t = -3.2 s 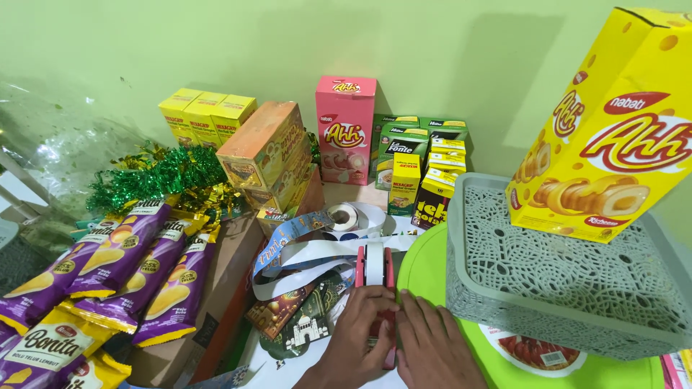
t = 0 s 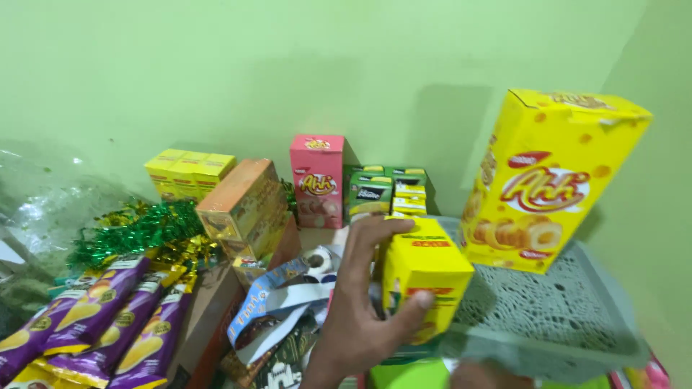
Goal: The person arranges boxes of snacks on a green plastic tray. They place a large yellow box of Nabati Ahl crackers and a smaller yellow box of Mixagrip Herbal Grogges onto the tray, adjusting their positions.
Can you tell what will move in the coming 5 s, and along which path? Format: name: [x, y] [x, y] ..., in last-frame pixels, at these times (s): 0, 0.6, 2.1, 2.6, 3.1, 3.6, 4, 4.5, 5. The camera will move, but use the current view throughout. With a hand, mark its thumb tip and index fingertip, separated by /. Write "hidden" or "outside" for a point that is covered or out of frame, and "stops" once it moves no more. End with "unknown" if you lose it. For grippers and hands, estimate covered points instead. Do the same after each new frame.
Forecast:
small yellow Mixagrip box: [422, 283] [511, 261] [515, 259] [552, 255] [574, 262] [559, 265] [565, 264] [564, 234] [551, 212]
left hand: [423, 301]/[408, 230] [518, 302]/[445, 195] [516, 359]/[466, 319] [509, 361]/[483, 313] [511, 361]/[482, 321] [508, 330]/[502, 327] [495, 329]/[495, 318] [548, 370]/[526, 327] [546, 366]/[524, 334]

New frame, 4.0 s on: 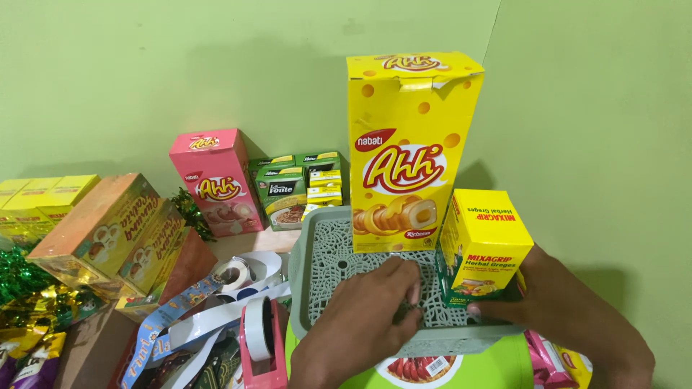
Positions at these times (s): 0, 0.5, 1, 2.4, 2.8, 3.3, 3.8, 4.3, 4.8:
small yellow Mixagrip box: [481, 249] [482, 221] [468, 201] stops
left hand: [409, 314]/[408, 304] [452, 347]/[442, 309] [453, 344]/[441, 317] outside/[221, 360] outside/[218, 358] outside/[218, 351] outside/[218, 351] outside/[221, 346] outside/[286, 374]
right hand: [482, 320]/[479, 268] [477, 282]/[489, 241] [477, 247]/[486, 227] outside/[255, 383] outside outside outside outside [383, 367]/[362, 339]

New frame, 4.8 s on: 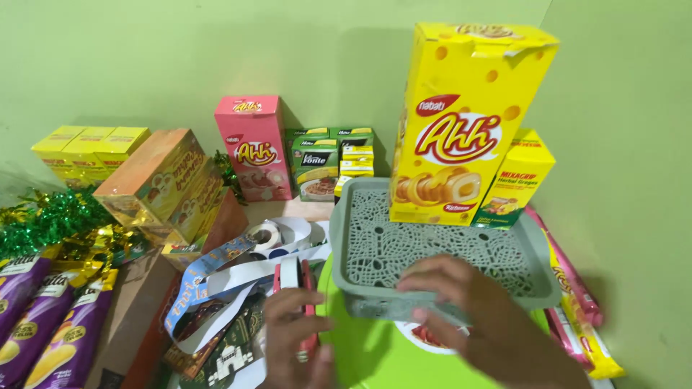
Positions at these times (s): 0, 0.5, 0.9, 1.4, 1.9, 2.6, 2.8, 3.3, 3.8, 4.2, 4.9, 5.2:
small yellow Mixagrip box: [515, 180] [515, 180] [515, 180] [515, 180] [511, 171] [512, 173] [553, 172] [596, 190] [553, 214] [522, 219] [512, 220] [512, 217]
left hand: [333, 339]/[328, 317] [454, 249]/[445, 226] [446, 246]/[450, 235] [455, 253]/[456, 245] [463, 262]/[455, 260] [464, 266]/[455, 260] [463, 266]/[454, 259] [467, 265]/[459, 258] [482, 243]/[478, 224] [485, 240]/[480, 217] [483, 240]/[467, 235] [483, 241]/[466, 229]
right hand: [420, 319]/[400, 293] [461, 270]/[463, 259] [462, 272]/[476, 265] [534, 211]/[581, 170] [503, 223]/[530, 160] [497, 211]/[503, 176] [528, 215]/[538, 186] [568, 226]/[565, 188] [527, 233]/[524, 211] [511, 247]/[512, 219] [498, 249]/[527, 195] [496, 250]/[531, 193]

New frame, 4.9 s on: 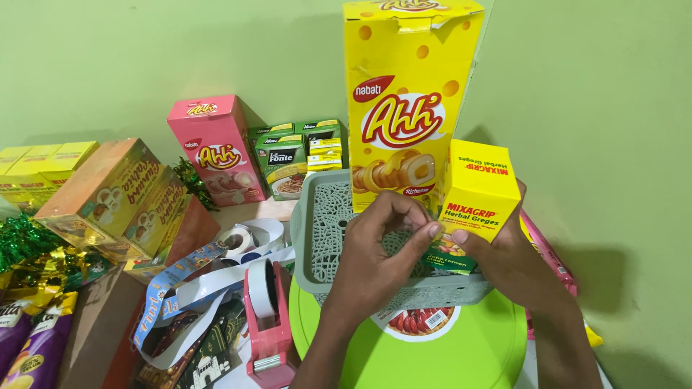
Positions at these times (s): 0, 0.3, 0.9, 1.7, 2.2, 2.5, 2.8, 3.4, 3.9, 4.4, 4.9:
left hand: [435, 231]/[419, 227] [435, 232]/[418, 221] [432, 234]/[422, 221] [443, 231]/[432, 224] [444, 229]/[430, 223] [446, 226]/[431, 224] [440, 226]/[428, 225] [448, 226]/[425, 212] [446, 239]/[424, 195] [444, 236]/[428, 204] [445, 246]/[434, 204]
right hand: [459, 238]/[487, 181] [458, 238]/[490, 178] [460, 239]/[489, 178] [459, 238]/[493, 171] [459, 236]/[496, 171] [459, 236]/[496, 168] [458, 237]/[494, 171] [456, 240]/[488, 172] [456, 242]/[484, 177] stops

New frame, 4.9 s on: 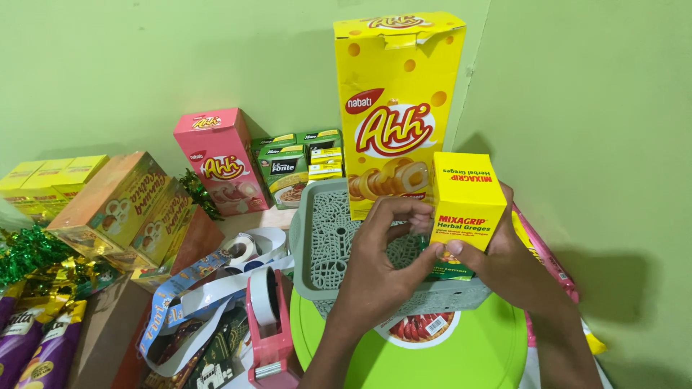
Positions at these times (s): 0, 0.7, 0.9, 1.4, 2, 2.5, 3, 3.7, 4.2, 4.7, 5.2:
small yellow Mixagrip box: [464, 214] [494, 195] [505, 190] [492, 188] [481, 168] [471, 169] [466, 168] [466, 169] [468, 168] [467, 168] [466, 175]
left hand: [437, 252]/[425, 212] [438, 239]/[435, 226] [438, 240]/[428, 214] [445, 287]/[425, 289] [447, 203]/[414, 194] [431, 183]/[424, 183] [415, 184]/[412, 184] [408, 171]/[397, 180] [430, 249]/[417, 238] [441, 279]/[427, 244] [405, 248]/[357, 210]
right hand: [454, 249]/[474, 183] [483, 242]/[508, 166] [500, 228]/[513, 171] [488, 220]/[500, 178] [479, 195]/[484, 160] [465, 194]/[471, 150] [460, 189]/[463, 170] [456, 208]/[468, 174] [460, 210]/[476, 172] [438, 228]/[445, 200] [442, 232]/[474, 196]

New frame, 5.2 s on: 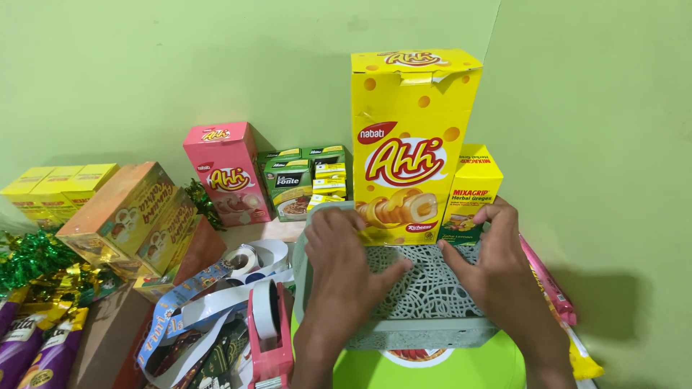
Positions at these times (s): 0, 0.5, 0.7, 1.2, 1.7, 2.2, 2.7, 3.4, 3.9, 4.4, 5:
left hand: [409, 265]/[363, 226] [395, 294]/[390, 265] [394, 295]/[389, 274] [394, 297]/[389, 277] [395, 296]/[390, 279] [395, 296]/[394, 279] [397, 295]/[390, 273] stops
right hand: [447, 250]/[479, 216] [432, 269]/[467, 212] [432, 277]/[463, 212] [434, 276]/[446, 207] [432, 278]/[437, 207] [430, 282]/[428, 214] [438, 280]/[442, 210] [438, 272]/[431, 208] [435, 280]/[424, 217] [434, 278]/[430, 213] [437, 280]/[430, 214]

